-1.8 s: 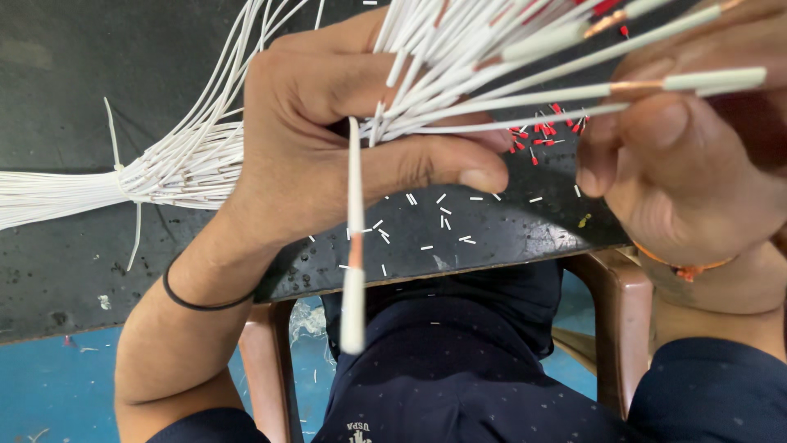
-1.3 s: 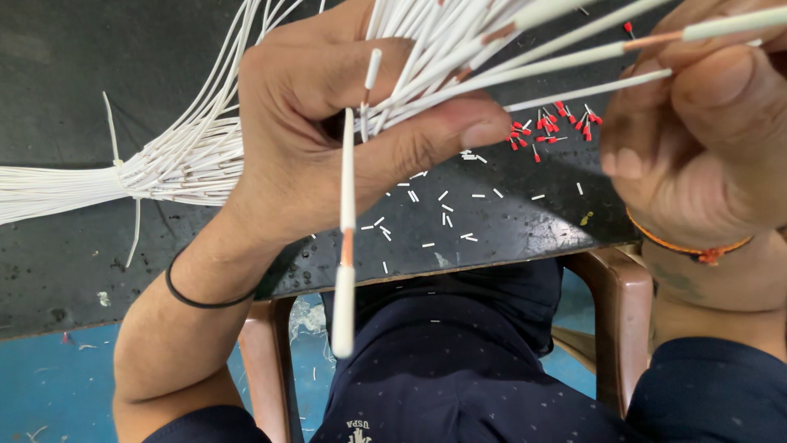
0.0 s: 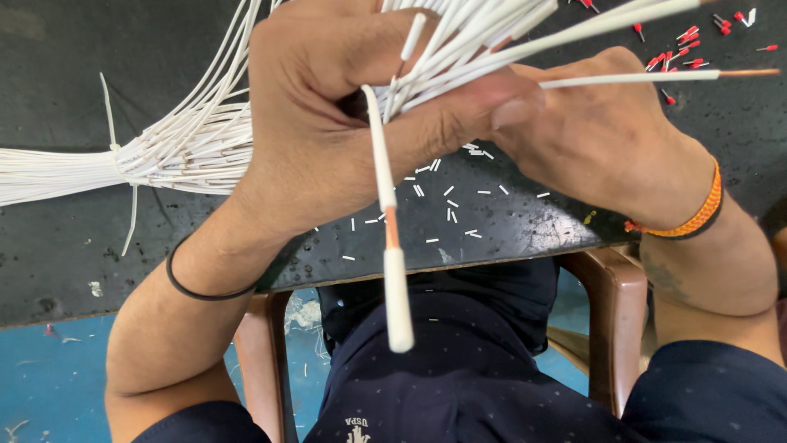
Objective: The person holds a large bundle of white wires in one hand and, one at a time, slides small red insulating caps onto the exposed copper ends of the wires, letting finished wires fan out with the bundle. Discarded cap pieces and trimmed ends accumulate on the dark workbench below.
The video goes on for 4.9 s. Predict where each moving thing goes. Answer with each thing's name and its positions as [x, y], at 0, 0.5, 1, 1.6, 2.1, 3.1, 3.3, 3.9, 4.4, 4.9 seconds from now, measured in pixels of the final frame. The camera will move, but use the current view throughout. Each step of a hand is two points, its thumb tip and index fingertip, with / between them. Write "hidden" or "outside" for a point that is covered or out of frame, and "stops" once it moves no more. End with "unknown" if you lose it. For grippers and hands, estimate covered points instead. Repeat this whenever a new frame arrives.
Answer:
bundle of white wires: [409, 84] [404, 81] [399, 84] [393, 81] [402, 83] [409, 94] [409, 94] [407, 96] [404, 98] [399, 85]
red insulating cap: hidden hidden hidden hidden outside [694, 60] [702, 77] [741, 110] [729, 152] [690, 127]
left hand: [478, 118]/[480, 90] [504, 113]/[472, 94] [501, 113]/[473, 104] [493, 111]/[464, 94] [491, 128]/[475, 79] [496, 139]/[479, 83] [497, 140]/[477, 89] [493, 141]/[478, 84] [488, 146]/[477, 86] [500, 119]/[467, 91]
right hand: [504, 122]/[530, 126] [506, 109]/[519, 72] [511, 97]/[509, 80] [667, 19]/[635, 19] [753, 38]/[671, 46] [783, 35]/[682, 85] outside/[691, 94] outside/[729, 80] [780, 127]/[712, 133] [710, 146]/[686, 137]

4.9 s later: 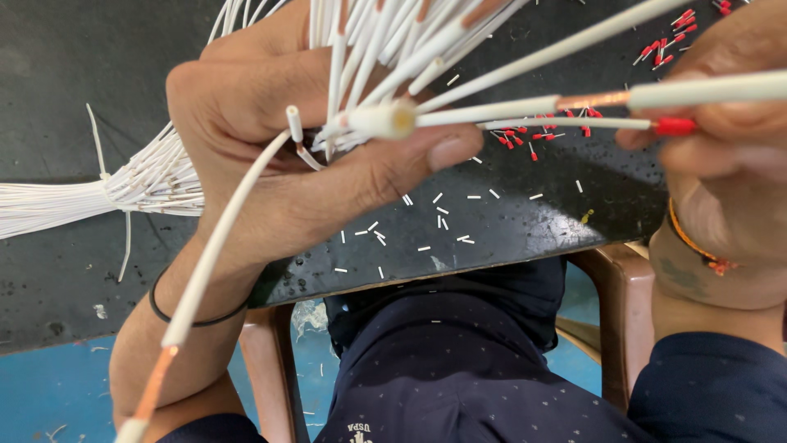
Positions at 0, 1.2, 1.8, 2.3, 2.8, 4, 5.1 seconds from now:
bundle of white wires: [344, 113] [378, 121] [386, 107] [365, 104] [388, 134] [379, 117] [404, 128]
red insulating cap: [673, 126] [647, 92] [643, 113] [679, 50] outside [667, 177] [673, 66]
left hand: [455, 140]/[417, 114] [460, 161]/[434, 135] [466, 164]/[451, 140] [448, 151]/[455, 123] [459, 194]/[469, 174] [452, 149]/[471, 119] [460, 170]/[468, 147]
right hand: [693, 147]/[671, 135] [618, 91]/[612, 83] [512, 133]/[522, 106] [540, 86]/[545, 73] [545, 79]/[551, 65] [523, 153]/[543, 134] [510, 146]/[564, 99]

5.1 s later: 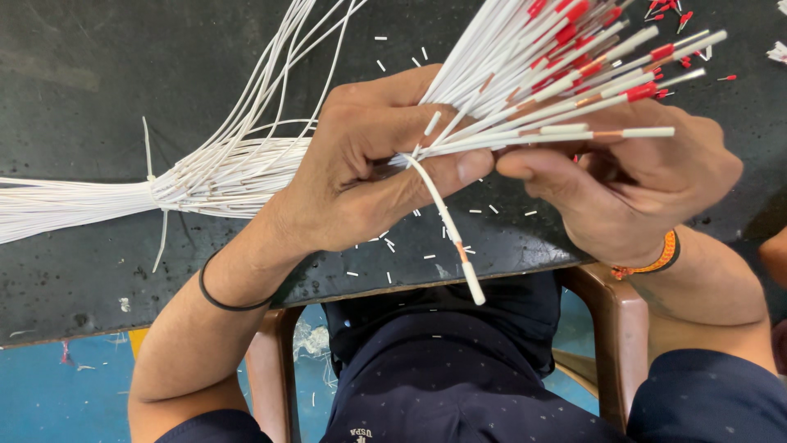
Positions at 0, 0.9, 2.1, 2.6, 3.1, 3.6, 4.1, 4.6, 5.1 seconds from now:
bundle of white wires: [437, 133] [437, 127] [396, 123] [398, 121] [395, 121] [392, 123] [392, 130] [403, 134] [404, 133]
red insulating cap: [641, 92] [652, 109] [649, 67] [648, 74] [656, 89] [661, 89] [659, 126] [667, 154] [666, 152]
red insulating cap: hidden hidden hidden hidden hidden [647, 70] [616, 85] [617, 100] [617, 118]
left hand: [480, 167]/[486, 151] [487, 166]/[490, 140] [469, 144]/[449, 123] [473, 148]/[464, 111] [477, 153]/[448, 131] [479, 149]/[450, 126] [459, 155]/[439, 132] [476, 176]/[453, 141] [479, 181]/[454, 140]
right hand: [517, 158]/[561, 122] [592, 113]/[600, 115] [485, 163]/[478, 132] [485, 162]/[483, 151] [581, 84]/[585, 67] [680, 93]/[652, 86] [671, 70]/[619, 104] [649, 90]/[616, 116] [657, 109]/[619, 127]

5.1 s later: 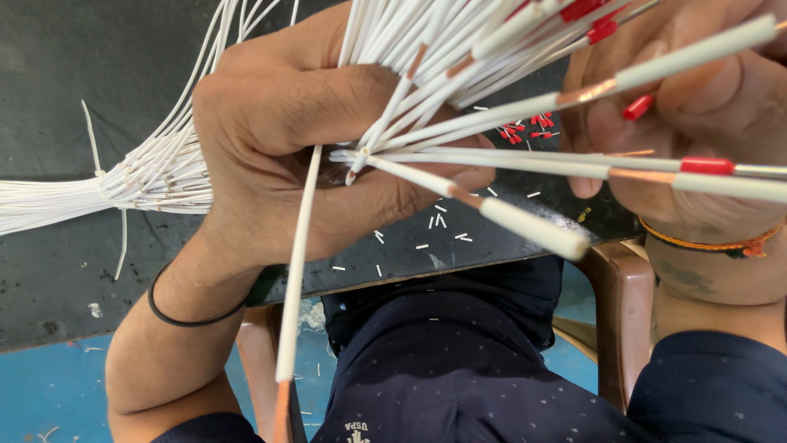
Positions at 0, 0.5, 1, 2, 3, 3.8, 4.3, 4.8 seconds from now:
bundle of white wires: [375, 138] [386, 144] [387, 144] [410, 144] [405, 142] [429, 139] [386, 119] [411, 149]
red insulating cap: [707, 165] [720, 168] [732, 163] [699, 163] [706, 142] [704, 153] [691, 72] hidden
red insulating cap: [638, 107] [671, 149] [662, 177] [593, 170] hidden hidden hidden hidden
left hand: [468, 193]/[437, 145] [483, 196]/[449, 151] [474, 177]/[455, 136] [485, 190]/[464, 145] [476, 192]/[441, 172] [488, 183]/[453, 168] [474, 163]/[461, 141] [465, 227]/[462, 179]
right hand: [692, 99]/[639, 117] [770, 113]/[669, 111] [704, 163]/[651, 181] [548, 175]/[581, 136] [575, 109]/[588, 99] [537, 178]/[563, 150] [583, 107]/[573, 119] [579, 72]/[592, 71]

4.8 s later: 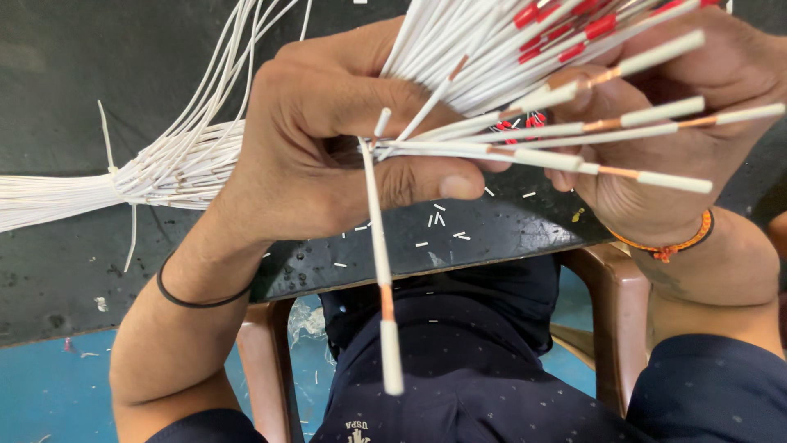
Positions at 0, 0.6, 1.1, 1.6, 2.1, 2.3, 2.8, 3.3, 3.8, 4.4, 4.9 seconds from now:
bundle of white wires: [412, 129] [400, 116] [400, 108] [397, 111] [386, 98] [359, 103] [370, 100] [358, 80] [360, 95] [368, 119] [367, 120]
red insulating cap: hidden hidden hidden hidden hidden hidden hidden hidden outside [690, 51] [696, 79]
left hand: [463, 205]/[460, 157] [474, 167]/[473, 118] [481, 167]/[473, 114] [476, 157]/[473, 115] [467, 131]/[450, 107] [470, 111]/[445, 101] [446, 139]/[423, 101] [451, 120]/[452, 73] [451, 131]/[452, 89] [455, 162]/[455, 107] [457, 170]/[450, 111]
right hand: [569, 60]/[582, 60] [613, 129]/[588, 86] [720, 129]/[641, 138] [732, 112]/[673, 111] [754, 47]/[712, 28] [507, 204]/[497, 185] [443, 122]/[421, 83] [513, 91]/[517, 63] [699, 47]/outside [781, 4]/[687, 53] outside/[681, 67]

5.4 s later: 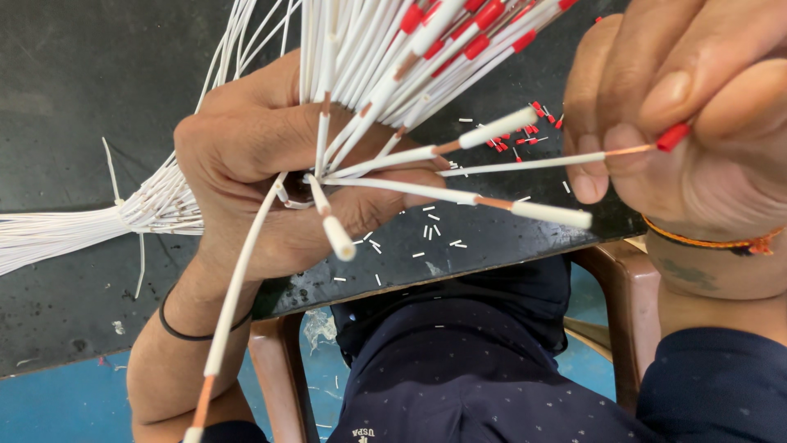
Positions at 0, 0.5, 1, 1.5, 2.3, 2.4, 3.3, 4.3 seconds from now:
bundle of white wires: [330, 162] [331, 161] [331, 165] [335, 165] [334, 159] [331, 160] [363, 159] [373, 172]
red insulating cap: [673, 137] [677, 159] [638, 115] [667, 141] [662, 177] [637, 169] [602, 176] [673, 24]
left hand: [425, 196]/[409, 141] [420, 196]/[407, 135] [425, 202]/[410, 148] [428, 193]/[409, 141] [419, 192]/[403, 162] [423, 195]/[404, 156] [442, 195]/[413, 162] [438, 236]/[426, 198]
right hand: [763, 90]/[663, 109] [743, 175]/[664, 144] [715, 72]/[630, 107] [748, 88]/[650, 112] [680, 170]/[652, 151] [657, 167]/[650, 149] [542, 232]/[552, 150] [558, 88]/[557, 74]

